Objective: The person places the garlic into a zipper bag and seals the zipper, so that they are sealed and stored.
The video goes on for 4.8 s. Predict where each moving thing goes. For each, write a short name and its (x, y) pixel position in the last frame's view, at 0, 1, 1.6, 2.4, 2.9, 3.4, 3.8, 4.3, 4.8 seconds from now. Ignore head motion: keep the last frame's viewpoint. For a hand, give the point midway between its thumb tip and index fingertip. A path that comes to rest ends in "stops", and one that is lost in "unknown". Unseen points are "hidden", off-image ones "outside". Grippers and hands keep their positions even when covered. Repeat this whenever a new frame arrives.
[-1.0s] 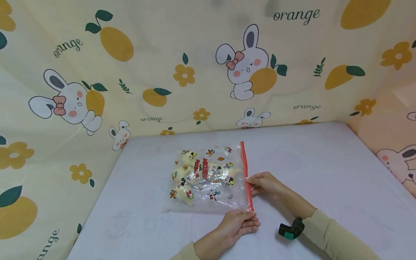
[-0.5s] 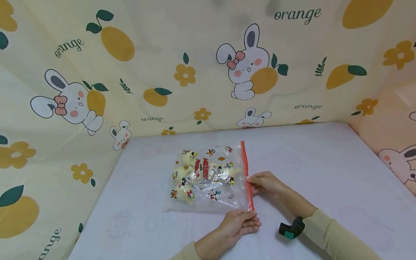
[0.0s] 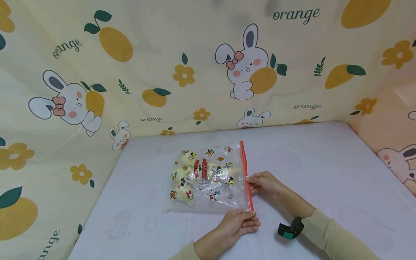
right hand: (249, 181) (247, 176) (247, 174) (248, 172) (248, 170) (247, 169) stops

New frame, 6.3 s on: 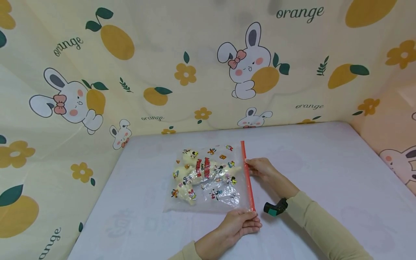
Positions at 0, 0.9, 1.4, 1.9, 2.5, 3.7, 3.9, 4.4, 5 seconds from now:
right hand: (248, 162) (248, 160) (248, 159) (248, 158) (248, 156) (248, 154) (248, 153) stops

